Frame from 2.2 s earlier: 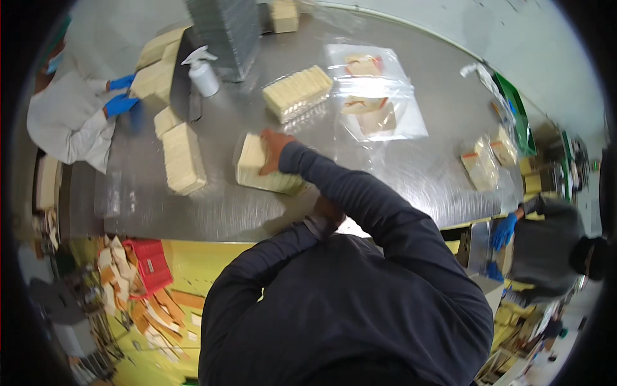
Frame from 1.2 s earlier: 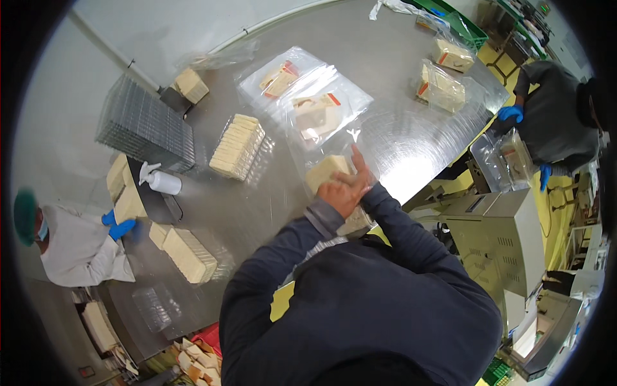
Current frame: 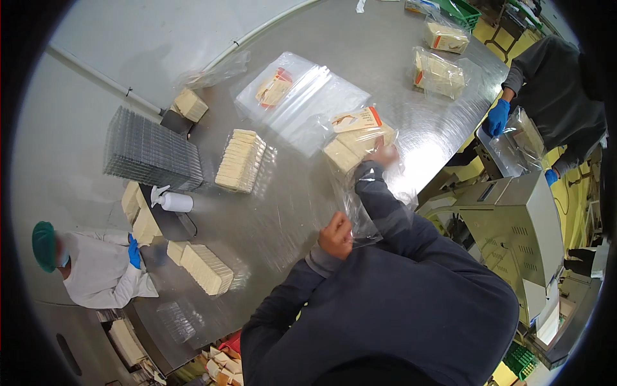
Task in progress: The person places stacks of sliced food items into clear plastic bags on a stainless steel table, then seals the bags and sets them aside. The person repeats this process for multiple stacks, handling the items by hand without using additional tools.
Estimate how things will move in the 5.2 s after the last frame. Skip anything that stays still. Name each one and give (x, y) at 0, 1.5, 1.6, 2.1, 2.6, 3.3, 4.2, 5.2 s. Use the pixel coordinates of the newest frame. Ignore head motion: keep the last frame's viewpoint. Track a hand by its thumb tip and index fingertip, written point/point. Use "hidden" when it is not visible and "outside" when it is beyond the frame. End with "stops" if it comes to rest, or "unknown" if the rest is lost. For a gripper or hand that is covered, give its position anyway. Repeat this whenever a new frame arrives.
stack of sliced bread in a clear tray: (357, 145) (311, 184) (323, 190) (332, 200) (335, 238) (375, 187) (445, 69) (445, 69)
clear plastic bag with orange label: (364, 164) (302, 168) (313, 180) (326, 197) (343, 262) (382, 196) (449, 68) (449, 68)
clear plastic bag with orange label: (301, 101) (301, 101) (301, 101) (301, 101) (301, 101) (301, 101) (299, 111) (330, 165)
left hand: (348, 230)/(347, 229) (185, 199)/(174, 195) (168, 245)/(157, 238) (306, 213)/(298, 204) (295, 249)/(296, 242) (331, 207)/(333, 195) (318, 157)/(318, 152) (322, 186)/(322, 187)
right hand: (377, 139)/(391, 149) (378, 102)/(358, 79) (418, 85)/(410, 66) (360, 180)/(364, 178) (368, 206)/(367, 208) (413, 177)/(408, 170) (409, 177)/(405, 177) (392, 184)/(397, 200)

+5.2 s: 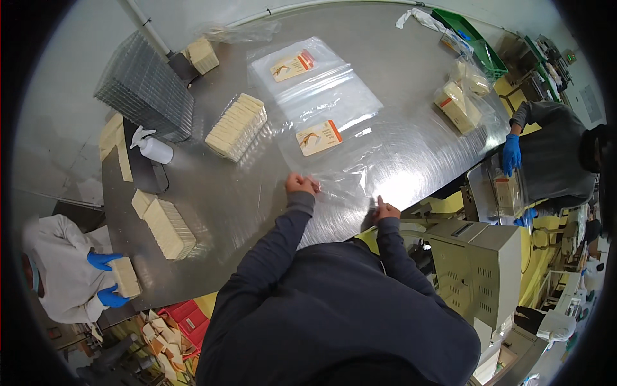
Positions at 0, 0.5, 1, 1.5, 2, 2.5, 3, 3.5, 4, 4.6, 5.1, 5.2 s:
stack of sliced bread in a clear tray: (236, 126) (236, 126) (236, 126) (236, 126) (251, 127) (335, 204) (340, 186) (342, 170) (345, 158) (368, 135) (343, 111) (347, 115)
clear plastic bag with orange label: (330, 159) (329, 172) (315, 152) (289, 194) (300, 184) (317, 137) (354, 149) (358, 166) (347, 170) (378, 167) (357, 149) (360, 150)
left hand: (310, 178)/(309, 178) (373, 221)/(379, 212) (337, 200)/(336, 180) (332, 241)/(326, 211) (338, 225)/(342, 211) (329, 148)/(335, 145) (356, 189)/(366, 175) (374, 246)/(388, 230) (320, 208)/(313, 211) (353, 248)/(346, 249) (338, 252)/(331, 251) (330, 238)/(322, 240)
right hand: (376, 196)/(376, 211) (346, 182)/(352, 158) (349, 194)/(340, 190) (259, 130)/(218, 120) (248, 129)/(243, 102) (355, 197)/(330, 176) (348, 165)/(357, 154) (360, 156)/(368, 149) (369, 151)/(379, 154) (394, 137)/(393, 140) (373, 114)/(369, 114) (357, 128)/(364, 129)

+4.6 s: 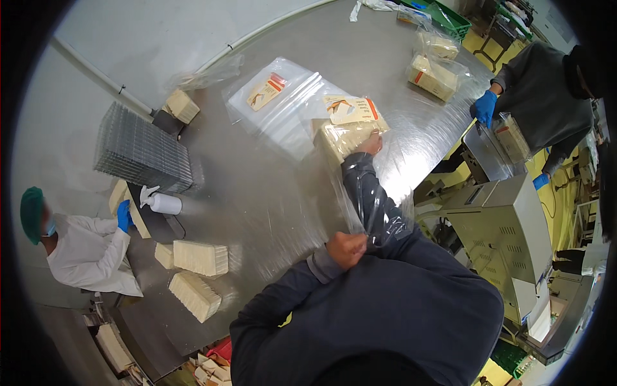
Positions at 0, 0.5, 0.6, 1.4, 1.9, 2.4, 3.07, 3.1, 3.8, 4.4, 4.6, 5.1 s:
stack of sliced bread in a clear tray: (351, 135) (321, 120) (326, 123) (312, 155) (294, 173) (313, 220) (320, 235) (321, 237) (325, 240) (331, 221) (375, 160) (421, 76)
clear plastic bag with orange label: (362, 162) (337, 152) (341, 152) (319, 174) (285, 171) (310, 209) (328, 261) (329, 262) (334, 260) (324, 212) (376, 155) (423, 70)
clear plastic bag with orange label: (287, 104) (287, 104) (287, 104) (287, 104) (287, 104) (287, 104) (287, 104) (287, 104) (287, 104) (287, 104) (287, 104) (288, 121)
left hand: (365, 245)/(358, 248) (352, 253)/(345, 253) (341, 242)/(333, 245) (360, 252)/(355, 252) (227, 189)/(216, 189) (228, 234)/(230, 227) (281, 254)/(283, 251) (280, 256)/(282, 253) (278, 244)/(280, 241) (296, 211)/(293, 208) (314, 168)/(308, 158) (307, 175)/(308, 170)
right hand: (375, 128)/(377, 132) (349, 114)/(347, 114) (340, 132)/(347, 130) (293, 184)/(296, 176) (337, 157)/(334, 136) (392, 141)/(387, 140) (354, 211)/(352, 206) (355, 214)/(354, 209) (353, 213)/(353, 219) (358, 202)/(358, 200) (405, 162)/(401, 162) (386, 185)/(384, 183)

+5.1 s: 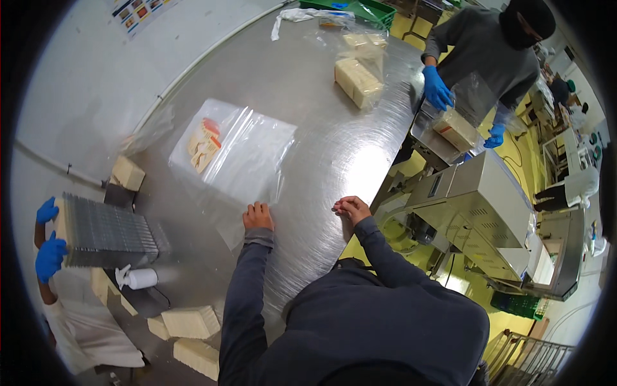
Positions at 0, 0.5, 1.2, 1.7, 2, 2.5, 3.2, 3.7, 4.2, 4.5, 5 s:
stack of sliced bread in a clear tray: (190, 322) (190, 322) (190, 322) (190, 322) (190, 322) (190, 322) (209, 316) (223, 276) (281, 279) (284, 257) (279, 255)
clear plastic bag with orange label: (231, 164) (257, 201) (260, 222) (246, 251) (264, 256) (228, 289) (252, 278) (268, 258) (241, 228) (226, 244) (241, 252)
left hand: (265, 213)/(264, 207) (288, 233)/(287, 226) (305, 244)/(292, 252) (286, 234)/(276, 229) (344, 255)/(333, 250) (290, 292)/(279, 288) (294, 311)/(288, 304) (293, 286)/(286, 278) (243, 231)/(243, 222) (239, 256)/(229, 245) (280, 278)/(262, 262)
right hand: (345, 202)/(342, 200) (300, 227)/(298, 225) (308, 230)/(312, 229) (310, 245)/(304, 246) (260, 246)/(247, 224) (284, 279)/(277, 279) (229, 327)/(207, 310) (219, 287)/(202, 255) (284, 272)/(259, 259) (278, 254)/(266, 236) (275, 251)/(270, 241)

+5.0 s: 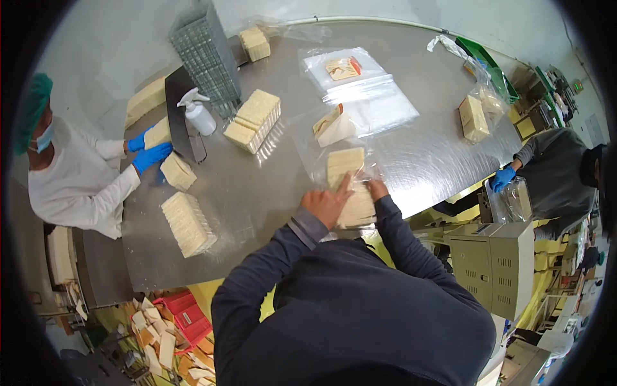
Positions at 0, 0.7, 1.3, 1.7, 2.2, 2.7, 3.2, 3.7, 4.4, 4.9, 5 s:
stack of sliced bread in a clear tray: (350, 187) (331, 175) (327, 171) (342, 182) (373, 134) (326, 119) (331, 109) (343, 146) (340, 144) (343, 147) (334, 153)
clear plastic bag with orange label: (337, 154) (321, 156) (329, 169) (348, 174) (383, 158) (353, 146) (351, 145) (350, 165) (347, 166) (337, 161) (327, 151)
left hand: (353, 197)/(351, 173) (367, 218)/(376, 199) (312, 213)/(304, 204) (311, 210)/(308, 208) (360, 223)/(368, 213) (373, 247)/(385, 235) (358, 241)/(369, 231) (362, 239)/(363, 234) (368, 239)/(369, 236) (288, 168)/(289, 164) (262, 134)/(264, 131)
right hand: (354, 180)/(352, 171) (341, 162)/(350, 157) (333, 164)/(343, 161) (350, 176)/(369, 177) (392, 129)/(381, 130) (350, 106)/(340, 110) (335, 117)/(336, 121) (317, 174)/(320, 169) (311, 167)/(313, 165) (351, 178)/(355, 169) (378, 153)/(383, 136)

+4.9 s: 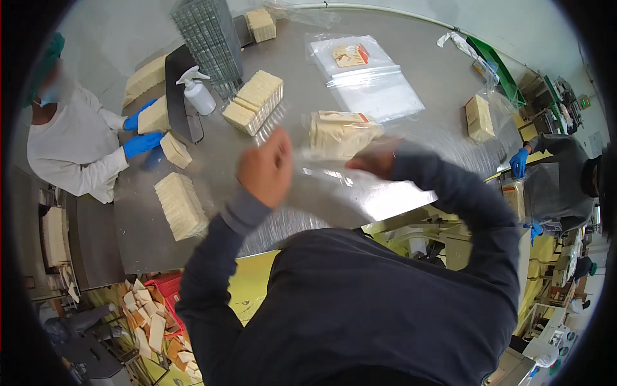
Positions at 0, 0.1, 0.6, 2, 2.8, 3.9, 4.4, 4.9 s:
stack of sliced bread in a clear tray: (344, 135) (335, 140) (316, 167) (300, 217) (459, 125) stops
clear plastic bag with orange label: (337, 150) (327, 138) (316, 148) (317, 256) (469, 123) stops
clear plastic bag with orange label: (365, 77) (365, 77) (365, 77) (365, 77) (365, 77) (341, 132) (336, 151) (331, 155)
left hand: (284, 154)/(285, 150) (258, 117)/(260, 114) (235, 133)/(239, 130) (260, 227)/(272, 220) (328, 192)/(329, 187) (343, 188)/(344, 184) (356, 198)/(343, 197) (361, 160)/(362, 153)
right hand: (350, 167)/(354, 158) (381, 144)/(386, 126) (386, 142)/(380, 145) (347, 182)/(345, 186) (384, 154)/(388, 147) (368, 184)/(360, 192) (355, 188)/(368, 193) (378, 186)/(367, 191)

